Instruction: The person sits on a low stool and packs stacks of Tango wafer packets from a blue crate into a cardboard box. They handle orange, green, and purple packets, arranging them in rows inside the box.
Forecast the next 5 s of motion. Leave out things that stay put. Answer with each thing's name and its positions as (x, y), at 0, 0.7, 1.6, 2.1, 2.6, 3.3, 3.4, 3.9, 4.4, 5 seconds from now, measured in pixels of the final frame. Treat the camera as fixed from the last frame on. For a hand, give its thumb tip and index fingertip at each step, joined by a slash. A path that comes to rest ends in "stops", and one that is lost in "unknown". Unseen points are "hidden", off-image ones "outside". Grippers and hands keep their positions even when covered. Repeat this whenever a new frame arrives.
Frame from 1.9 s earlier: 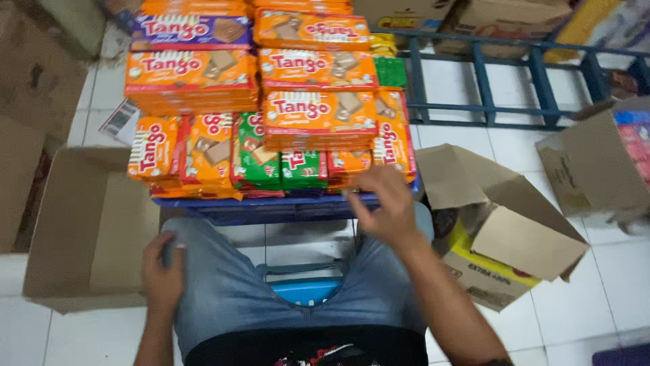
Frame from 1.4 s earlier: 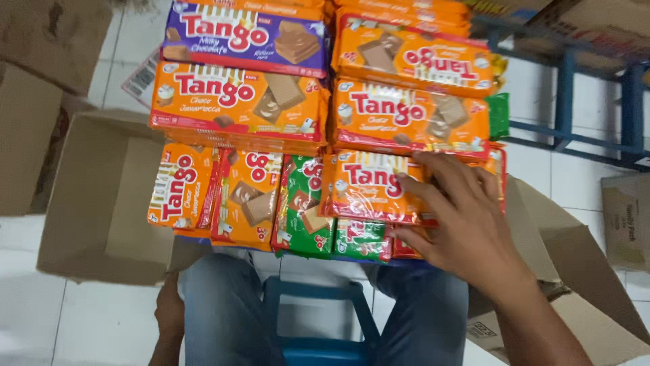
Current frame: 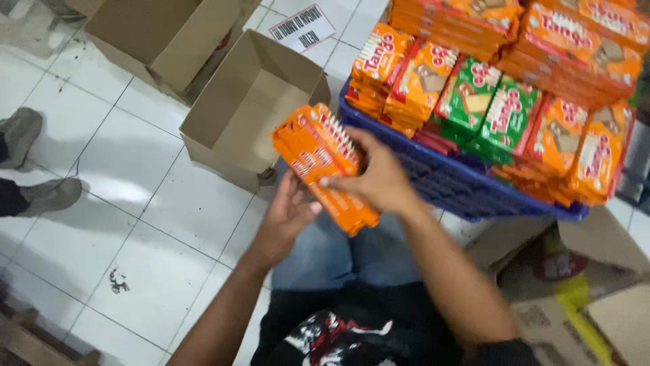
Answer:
stack of orange Tango wafer packets: (325, 168) (256, 135) (248, 188) (250, 192) (269, 183) (280, 188) (278, 181) (280, 171) stops
stack of orange Tango wafer packets: (577, 51) (577, 51) (577, 51) (577, 51) (577, 51) (577, 51) (577, 51) (577, 51) (577, 51) (557, 78)
open brown cardboard box: (254, 110) (254, 117) (266, 143) (269, 142) (281, 130) (295, 146) (294, 143) (291, 123) (289, 128) (283, 130)
left hand: (319, 199)/(301, 162) (249, 152)/(253, 153) (263, 191)/(265, 189) (263, 193)/(267, 194) (271, 191)/(274, 193) (300, 192)/(303, 192) (305, 196)/(305, 195) (317, 158)/(314, 163) (315, 178)/(311, 177) (422, 112)/(417, 105)
right hand: (321, 188)/(338, 134) (252, 133)/(262, 122) (253, 184)/(251, 183) (252, 196)/(253, 180) (275, 185)/(277, 172) (288, 188)/(289, 180) (283, 177)/(285, 177) (310, 124)/(302, 122) (508, 120)/(513, 108) (528, 104)/(548, 80)

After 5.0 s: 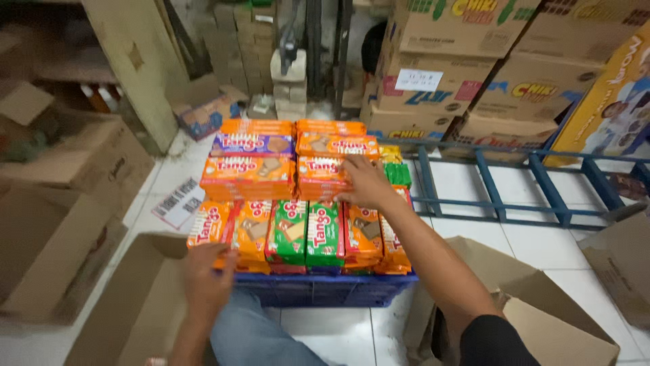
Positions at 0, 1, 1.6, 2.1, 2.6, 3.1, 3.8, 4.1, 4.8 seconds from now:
stack of orange Tango wafer packets: (333, 176) (317, 196) (170, 279) (64, 340) (124, 334) (169, 307) (177, 327) (199, 349) (201, 331)
open brown cardboard box: (142, 303) (142, 303) (142, 303) (142, 303) (142, 303) (138, 276) (125, 294) (140, 311) (161, 295)
left hand: (234, 253)/(228, 246) (283, 222)/(269, 210) (104, 310)/(124, 302) outside (49, 348)/outside (42, 346)/(35, 334) (46, 343)/(41, 332) outside/(62, 352) (98, 357)/(105, 359)
right hand: (337, 200)/(340, 175) (319, 229)/(315, 172) (196, 266)/(200, 244) (78, 337)/(85, 320) (80, 338)/(99, 323) (136, 308)/(153, 294) (158, 338)/(167, 311) (182, 352)/(194, 334) (197, 333)/(201, 327)

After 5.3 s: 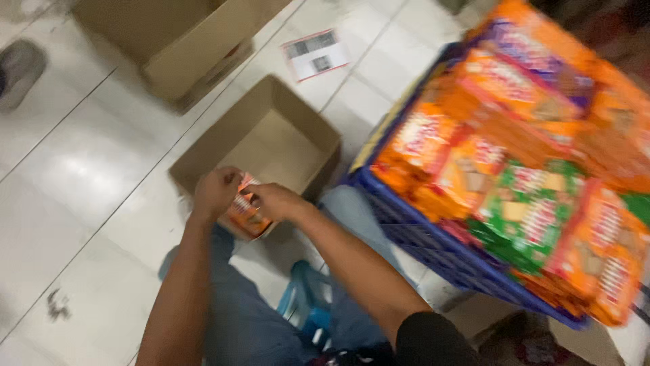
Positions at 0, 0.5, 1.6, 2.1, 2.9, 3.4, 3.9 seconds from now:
stack of orange Tango wafer packets: (513, 100) (513, 100) (509, 110) (497, 120) (238, 134) (233, 149) (256, 175)
open brown cardboard box: (259, 153) (259, 153) (259, 153) (259, 153) (259, 153) (259, 153) (219, 132)
left hand: (237, 174)/(241, 176) (457, 158)/(466, 152) (458, 192)/(461, 167) (440, 169)/(445, 149) (243, 133)/(182, 130) (194, 152)/(156, 138) (166, 158)/(145, 131)
right hand: (254, 203)/(244, 194) (495, 204)/(491, 192) (500, 156)/(533, 99) (493, 150)/(535, 114) (228, 150)/(244, 96) (227, 159)/(241, 138) (250, 183)/(259, 164)

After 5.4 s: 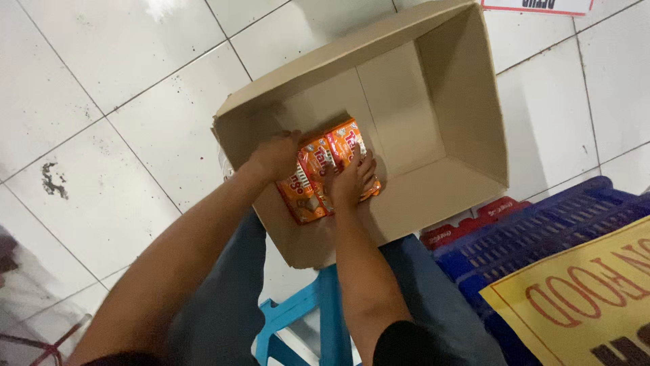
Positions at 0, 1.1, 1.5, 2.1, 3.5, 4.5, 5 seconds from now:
stack of orange Tango wafer packets: (322, 171) (312, 239) stops
stack of orange Tango wafer packets: (354, 155) (329, 227) stops
stack of orange Tango wafer packets: outside outside outside outside outside (391, 163) (325, 183)
left hand: (290, 160)/(298, 140) (276, 273)/(281, 252) (280, 275)/(262, 268) (443, 272)/(431, 245) outside (448, 205)/(410, 187) (312, 175)/(291, 163)
right hand: (329, 165)/(358, 147) (298, 249)/(307, 237) outside/(402, 355) outside outside (407, 241)/(450, 160) (314, 185)/(334, 165)

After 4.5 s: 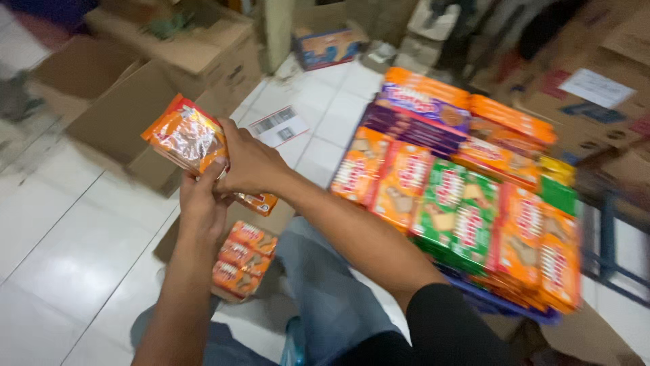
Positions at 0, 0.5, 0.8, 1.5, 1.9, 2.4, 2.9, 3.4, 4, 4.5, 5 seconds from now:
stack of orange Tango wafer packets: (206, 153) (205, 199) (236, 209) (250, 225) (229, 232) (251, 227) stops
stack of purple Tango wafer packets: (422, 110) (422, 110) (422, 110) (422, 110) (422, 110) (422, 110) (422, 110) (422, 110) (422, 110) (390, 108) (387, 114)
open brown cardboard box: (229, 239) (229, 239) (227, 221) (216, 215) (194, 213) (195, 202) (223, 206) (257, 190) stops
left hand: (224, 154)/(208, 158) (185, 201)/(164, 203) (185, 205)/(187, 205) (180, 211)/(185, 205) (171, 214)/(176, 207) (180, 206)/(181, 205) (166, 209)/(167, 215) (301, 165)/(302, 163) (381, 194)/(378, 166) stops
right hand: (213, 190)/(216, 127) (196, 210)/(208, 185) (233, 219)/(237, 201) (250, 228)/(254, 218) (236, 237)/(240, 230) (222, 233)/(230, 218) (201, 210)/(200, 210) (326, 257)/(317, 245) (392, 134)/(401, 97) (385, 134)/(396, 97) (384, 142)/(399, 95)

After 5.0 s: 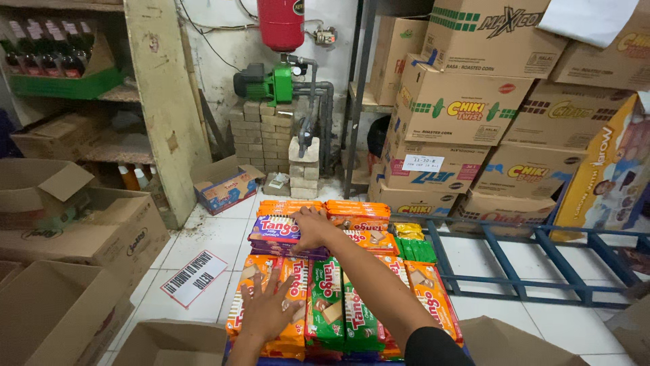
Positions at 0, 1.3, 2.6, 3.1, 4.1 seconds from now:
stack of purple Tango wafer packets: (287, 232) (73, 343) outside outside outside
open brown cardboard box: (171, 346) (171, 346) outside outside outside
left hand: (303, 300)/(292, 276) (88, 334)/(45, 353) outside outside outside
right hand: (290, 255)/(291, 215) outside/(83, 306) outside/(177, 362) outside/(185, 364) outside

